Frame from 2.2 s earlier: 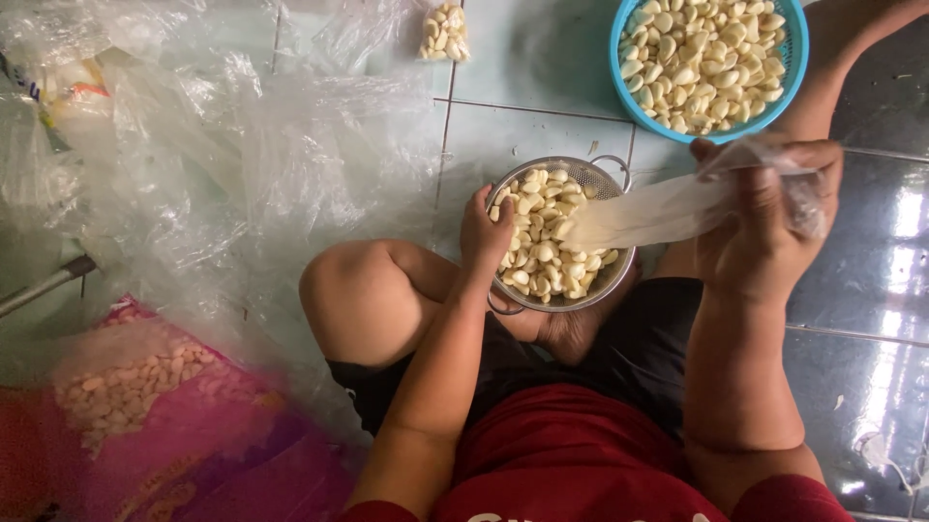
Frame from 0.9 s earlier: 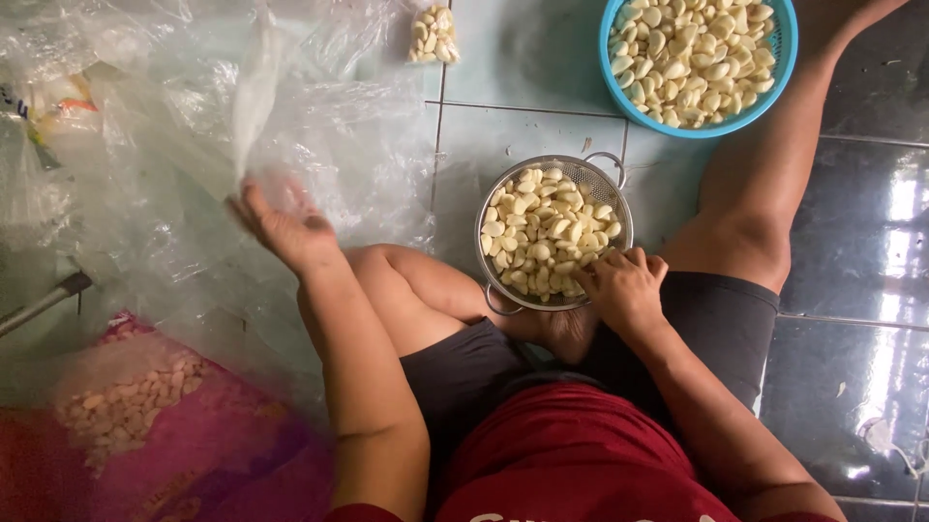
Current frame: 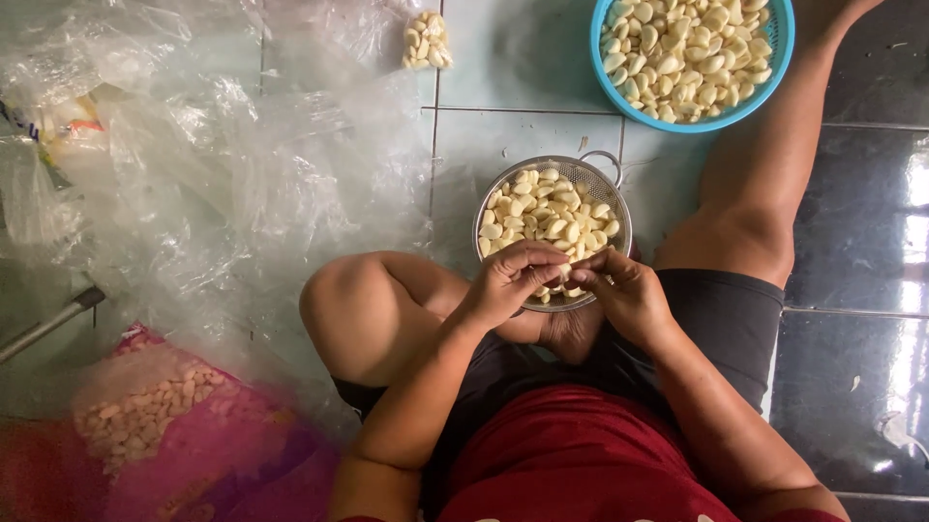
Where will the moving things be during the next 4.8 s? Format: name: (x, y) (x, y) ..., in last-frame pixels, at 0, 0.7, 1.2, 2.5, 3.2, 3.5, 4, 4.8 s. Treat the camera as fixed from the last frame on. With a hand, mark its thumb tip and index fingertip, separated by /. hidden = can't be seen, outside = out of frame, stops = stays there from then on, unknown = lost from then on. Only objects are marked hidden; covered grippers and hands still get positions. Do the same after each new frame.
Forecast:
left hand: (559, 267)/(565, 256) (548, 257)/(549, 249) (532, 260)/(530, 242) (530, 254)/(529, 240) (526, 248)/(526, 234) (528, 248)/(528, 236) (524, 246)/(526, 234) (477, 211)/(467, 191)
right hand: (572, 275)/(575, 272) (567, 269)/(571, 265) (555, 202)/(560, 199) (548, 207)/(558, 207) (555, 207)/(554, 203) (559, 209)/(553, 207) (561, 207)/(561, 204) (554, 219)/(558, 197)

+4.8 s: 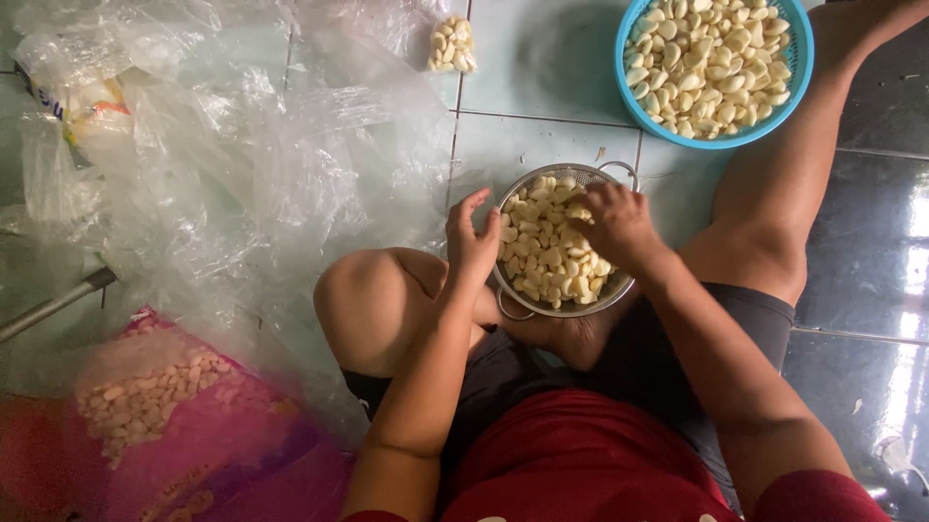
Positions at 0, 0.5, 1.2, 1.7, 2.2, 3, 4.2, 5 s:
left hand: (495, 211)/(486, 191) (489, 211)/(486, 189) (532, 220)/(537, 208) (541, 234)/(544, 216) (552, 247)/(553, 233) (512, 215)/(513, 210) (514, 207)/(518, 198) (528, 210)/(530, 212)
right hand: (570, 223)/(575, 202) (552, 217)/(551, 204) (536, 243)/(551, 222) (554, 244)/(559, 239) (576, 225)/(571, 229) (538, 286)/(534, 249) (553, 196)/(561, 181) (570, 228)/(575, 217)

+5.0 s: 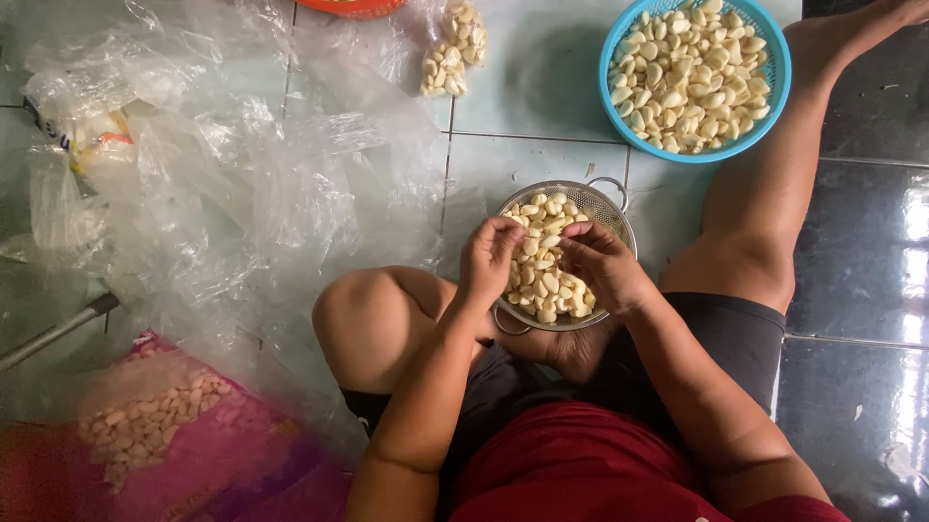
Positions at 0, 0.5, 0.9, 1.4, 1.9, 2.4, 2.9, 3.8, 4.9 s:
small plastic bag of peeled garlic: (443, 70) (443, 70) (443, 70) (443, 70) (443, 70) (443, 70) (443, 70) (462, 109) (527, 258)
left hand: (519, 228)/(522, 230) (439, 195)/(446, 209) (469, 212)/(453, 207) (487, 238)/(492, 209) (471, 229)/(466, 238) (475, 249)/(470, 232) (430, 139)/(413, 113) (480, 115)/(446, 117) (548, 277)/(523, 254)
right hand: (561, 245)/(566, 234) (606, 220)/(610, 211) (513, 283)/(520, 252) (539, 285)/(526, 250) (512, 303)/(511, 269) (544, 270)/(547, 239) (509, 296)/(510, 253) (510, 286)/(509, 243) (541, 262)/(547, 228)

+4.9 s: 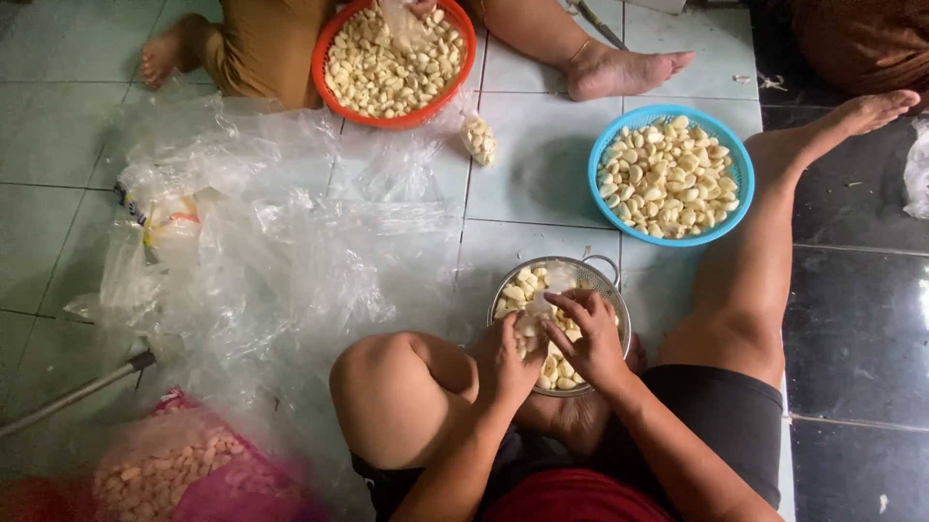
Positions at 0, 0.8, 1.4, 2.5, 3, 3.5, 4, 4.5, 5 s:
small plastic bag of peeled garlic: (531, 322) (535, 340) (543, 338) (540, 335) (534, 335) (536, 334) (539, 331) stops
blue plastic basket of garlic: (671, 174) (671, 174) (671, 174) (671, 174) (671, 174) (674, 169) (664, 203) stops
left hand: (552, 342)/(528, 319) (542, 335)/(534, 311) (546, 337)/(541, 311) (544, 343)/(534, 308) (536, 337)/(525, 309) (525, 324)/(518, 299) (527, 321)/(527, 303) (525, 315)/(525, 302) (531, 319)/(534, 306)
right hand: (544, 325)/(548, 294) (546, 324)/(544, 319) (548, 330)/(554, 328) (547, 330)/(553, 319) (541, 334)/(538, 338) (635, 260)/(657, 234) (677, 229)/(680, 232) (698, 168)/(710, 172) (669, 217)/(666, 197)

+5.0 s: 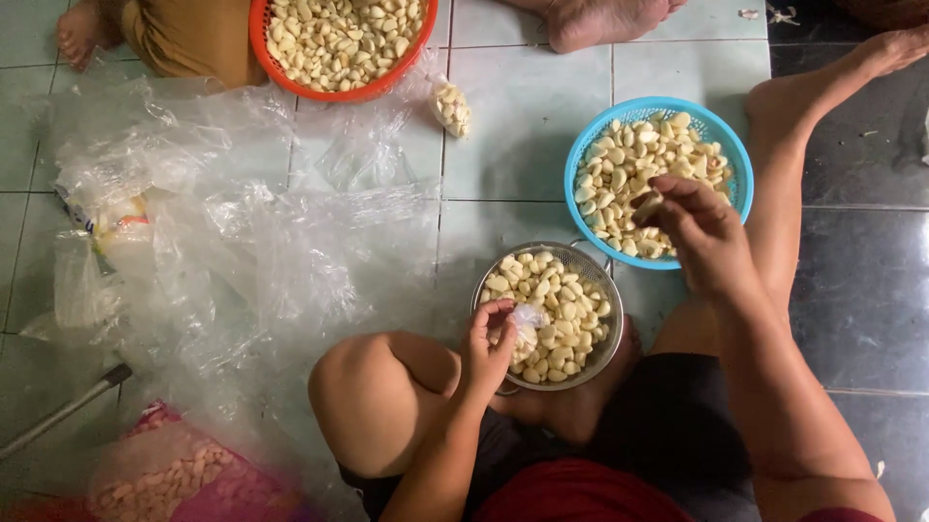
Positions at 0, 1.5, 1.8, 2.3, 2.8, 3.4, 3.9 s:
left hand: (510, 320)/(512, 306) (524, 324)/(525, 317) (523, 323)/(524, 316) (537, 335)/(530, 318) (531, 336)/(531, 324) (519, 333)/(524, 313) (525, 336)/(521, 321)
right hand: (658, 206)/(655, 181) (550, 299)/(542, 311) (646, 297)/(651, 288) (527, 340)/(526, 326) (631, 243)/(670, 214) (548, 332)/(558, 304) (539, 332)/(560, 313)

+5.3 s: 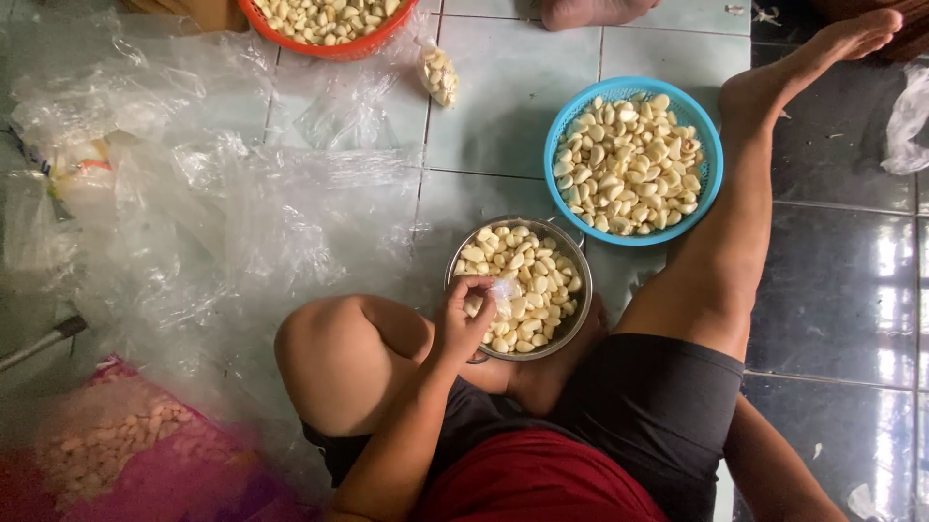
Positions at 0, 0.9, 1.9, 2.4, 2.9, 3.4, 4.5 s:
left hand: (489, 295)/(489, 285) (489, 292)/(492, 285) (492, 302)/(487, 283) (499, 316)/(493, 297) (491, 309)/(484, 293) (492, 310)/(492, 302) (506, 307)/(504, 305)
right hand: (870, 31)/(902, 29) (729, 304)/(764, 296) (499, 310)/(504, 288) (507, 300)/(508, 293) (506, 309)/(512, 296) (510, 299)/(520, 297) (511, 302)/(522, 299)

